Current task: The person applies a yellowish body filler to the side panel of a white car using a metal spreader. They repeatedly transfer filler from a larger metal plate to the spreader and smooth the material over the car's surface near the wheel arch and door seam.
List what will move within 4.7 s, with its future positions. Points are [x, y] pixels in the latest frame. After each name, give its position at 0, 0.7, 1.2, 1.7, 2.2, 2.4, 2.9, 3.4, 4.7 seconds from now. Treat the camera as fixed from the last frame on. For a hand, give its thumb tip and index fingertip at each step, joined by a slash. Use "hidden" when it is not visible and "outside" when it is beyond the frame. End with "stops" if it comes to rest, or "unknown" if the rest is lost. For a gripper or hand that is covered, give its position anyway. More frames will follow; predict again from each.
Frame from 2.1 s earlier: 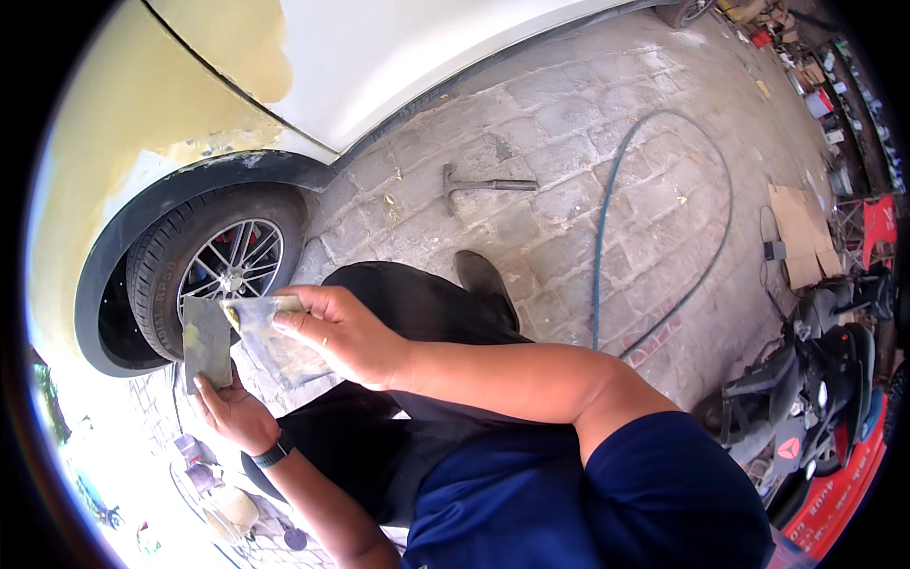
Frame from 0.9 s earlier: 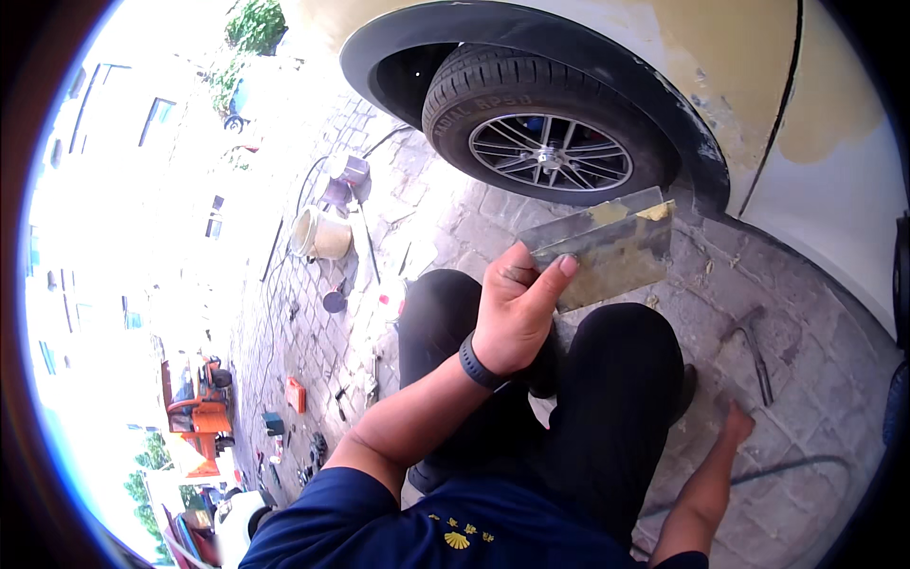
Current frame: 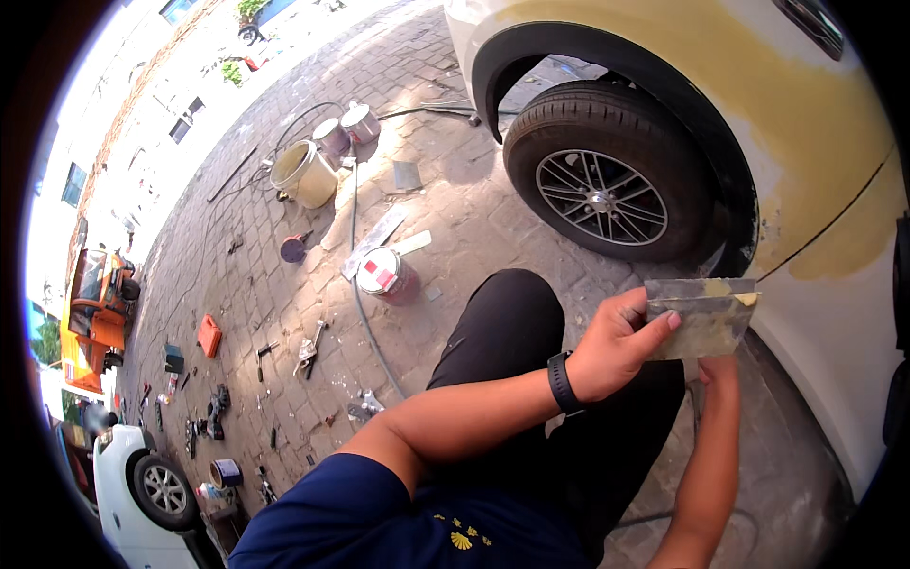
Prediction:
metal plate with a dab of yellow filler: [700, 290] [724, 277] [681, 239] [727, 385] [710, 386] [705, 385] [671, 361] [689, 354] [666, 343]
filler-smeared metal spreader: [702, 326] [728, 312] [750, 309] [798, 217] [798, 219] [794, 233] [780, 280] [796, 209] [751, 292]
left hand: [671, 317]/[680, 303] [697, 286]/[708, 295] [647, 226]/[665, 236] [707, 368]/[724, 377] [690, 374]/[714, 384] [684, 372]/[706, 382] [652, 339]/[668, 361] [667, 335]/[681, 358] [643, 318]/[657, 343]
right hand: [688, 305]/[682, 295] [745, 327]/[732, 325] [770, 314]/[775, 306] [784, 240]/[769, 212] [775, 234]/[764, 211] [771, 249]/[762, 225] [756, 284]/[751, 262] [778, 228]/[764, 204] [746, 307]/[747, 283]

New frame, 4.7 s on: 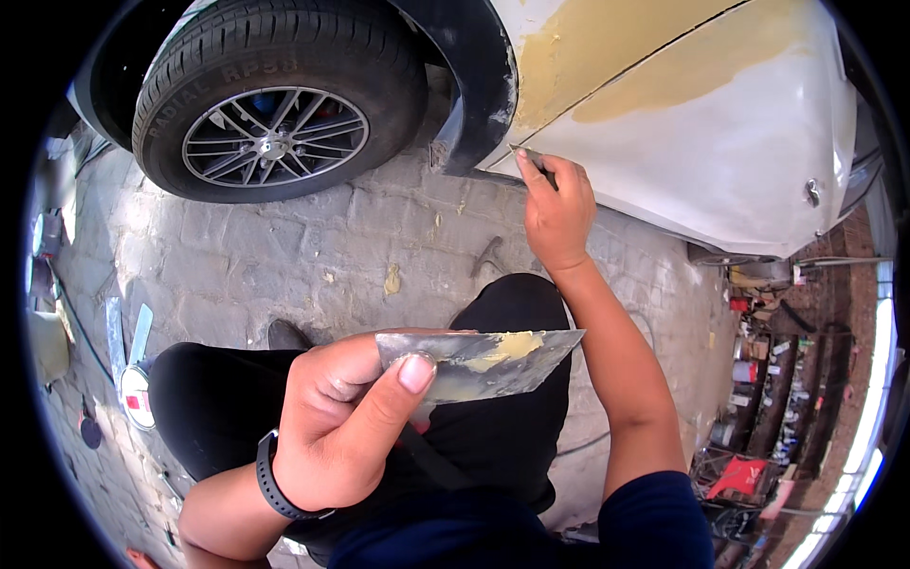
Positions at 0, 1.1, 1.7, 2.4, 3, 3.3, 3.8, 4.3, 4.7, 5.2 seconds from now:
metal plate with a dab of yellow filler: [476, 363] [454, 237] [477, 246] [469, 260] [458, 243] [434, 208] [462, 215] [466, 228] [462, 238] [467, 239]
filler-smeared metal spreader: [533, 161] [542, 161] [537, 121] [555, 146] [541, 139] [502, 222] [538, 146] [525, 142] [528, 161] [524, 149]
left hand: [419, 359]/[458, 357] [399, 220]/[431, 215] [438, 226]/[429, 272] [424, 241]/[432, 276] [414, 239]/[434, 245] [409, 225]/[418, 203] [431, 226]/[438, 206] [437, 233]/[443, 217] [431, 244]/[438, 227] [439, 246]/[444, 229]
right hand: [532, 180]/[524, 154] [545, 158]/[556, 153] [532, 116]/[549, 117] [553, 138]/[569, 147] [539, 134]/[560, 143] [498, 219]/[527, 214] [525, 146]/[547, 154] [520, 135]/[541, 143] [525, 152]/[543, 159] [523, 140]/[542, 149]

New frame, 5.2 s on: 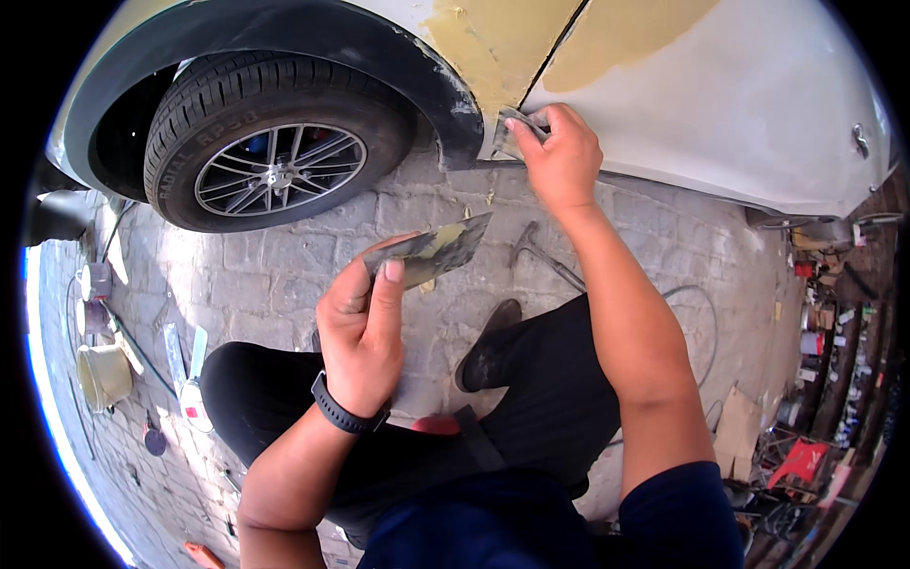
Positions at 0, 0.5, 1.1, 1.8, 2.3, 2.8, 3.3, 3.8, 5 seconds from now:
metal plate with a dab of yellow filler: [431, 252] [431, 255] [436, 256] [433, 258] [434, 258] [435, 256] [435, 261] stops
filler-smeared metal spreader: [516, 134] [505, 132] [515, 133] [513, 129] [532, 143] [516, 127] [512, 125] [504, 118] [502, 97]
left hand: [396, 266]/[410, 244] [395, 266]/[411, 246] [400, 268]/[416, 251] [399, 268]/[412, 246] [399, 270]/[411, 250] [401, 266]/[416, 246] [403, 270]/[421, 252] stops
right hand: [512, 125]/[537, 130] [494, 134]/[520, 137] [511, 122]/[538, 131] [504, 127]/[528, 130] [526, 133]/[550, 142] [513, 122]/[537, 127] [499, 123]/[522, 127] [494, 115]/[518, 122] [491, 101]/[514, 100]

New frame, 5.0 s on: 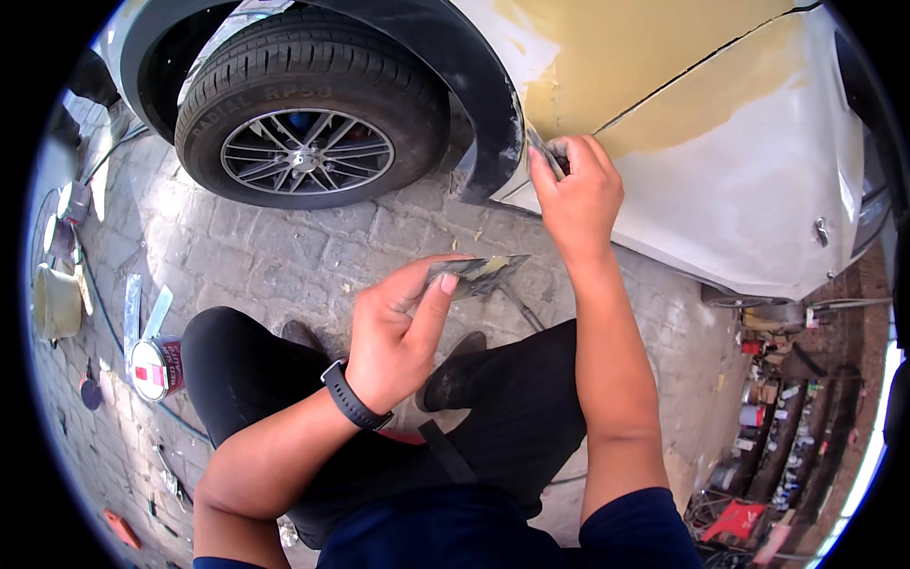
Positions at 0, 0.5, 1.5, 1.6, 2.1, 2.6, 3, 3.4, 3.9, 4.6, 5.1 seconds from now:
metal plate with a dab of yellow filler: [476, 275] [471, 276] [477, 274] [475, 274] [480, 275] [475, 270] [484, 297] [488, 309] [432, 242] [441, 258] [449, 263]
filler-smeared metal spreader: [545, 154] [550, 156] [555, 124] [558, 126] [580, 228] [566, 198] [579, 286] [519, 330] [523, 189] [506, 160] [490, 180]
left hand: [448, 277]/[462, 264] [443, 281]/[459, 268] [444, 280]/[461, 267] [443, 280]/[460, 266] [448, 280]/[465, 261] [449, 269]/[459, 255] [457, 267]/[462, 277] [467, 275]/[466, 280] [386, 211]/[404, 187] [399, 224]/[415, 211] [409, 232]/[427, 217]
right hand: [535, 154]/[553, 158] [548, 146]/[568, 157] [550, 106]/[573, 120] [557, 105]/[578, 121] [586, 208]/[600, 221] [572, 185]/[581, 198] [576, 231]/[554, 248] [484, 286]/[469, 314] [568, 181]/[547, 189] [560, 151]/[527, 159] [535, 168]/[510, 197]

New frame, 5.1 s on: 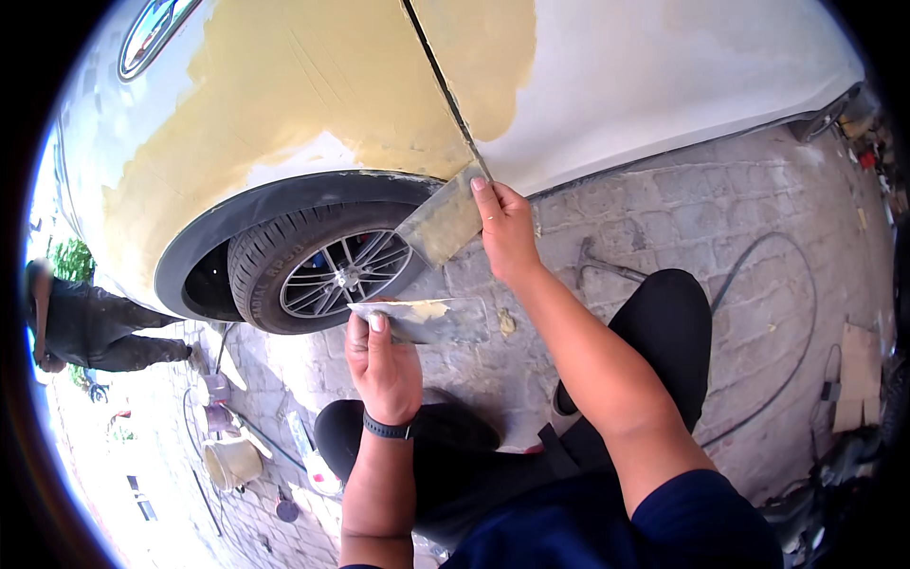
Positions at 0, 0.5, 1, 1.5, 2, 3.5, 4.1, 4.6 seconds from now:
metal plate with a dab of yellow filler: [422, 320] [425, 325] [431, 323] [435, 324] [444, 315] [463, 367] [469, 378] [474, 376]
filler-smeared metal spreader: [446, 215] [424, 193] [429, 205] [447, 215] [485, 232] hidden hidden outside
left hand: [374, 319]/[382, 300] [378, 322]/[389, 304] [385, 321]/[393, 301] [387, 320]/[398, 301] [395, 312]/[405, 294] [409, 347]/[431, 335] [412, 357]/[437, 346] [418, 352]/[441, 341]
right hand: [473, 175]/[479, 212] [459, 148]/[463, 191] [466, 162]/[471, 204] [480, 170]/[485, 208] [506, 188]/[502, 207] unknown

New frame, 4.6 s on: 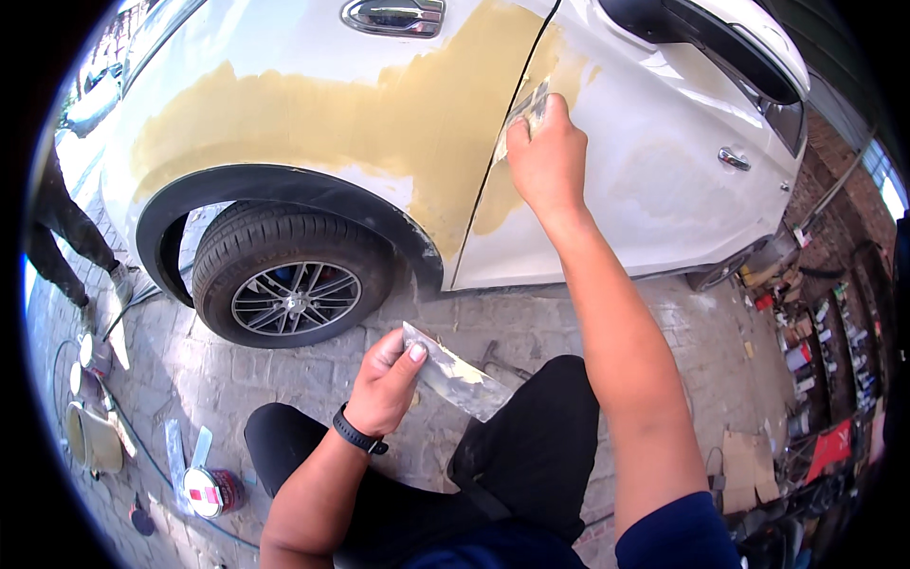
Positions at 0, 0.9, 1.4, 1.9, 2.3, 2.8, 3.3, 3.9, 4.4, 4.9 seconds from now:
metal plate with a dab of yellow filler: [455, 374] [456, 365] [450, 368] [451, 367] [444, 360] [438, 341] [454, 354] stops
filler-smeared metal spreader: [522, 119] [600, 90] [582, 59] [514, 185] [478, 271] [534, 275] [586, 43] [573, 75] [558, 87] [536, 121]
left hand: [419, 347]/[432, 347] [421, 342]/[435, 339] [417, 345]/[432, 342] [417, 344]/[430, 342] [411, 339]/[423, 336] [405, 320]/[418, 313] [422, 333]/[435, 331] stops
right hand: [518, 122]/[534, 119] [607, 65]/[621, 88] [584, 27]/[608, 43] [516, 160]/[525, 164] [489, 258]/[497, 264] [554, 263]/[552, 261] [591, 21]/[615, 18] [564, 59]/[597, 45] [547, 77]/[573, 53] [527, 119]/[548, 88]

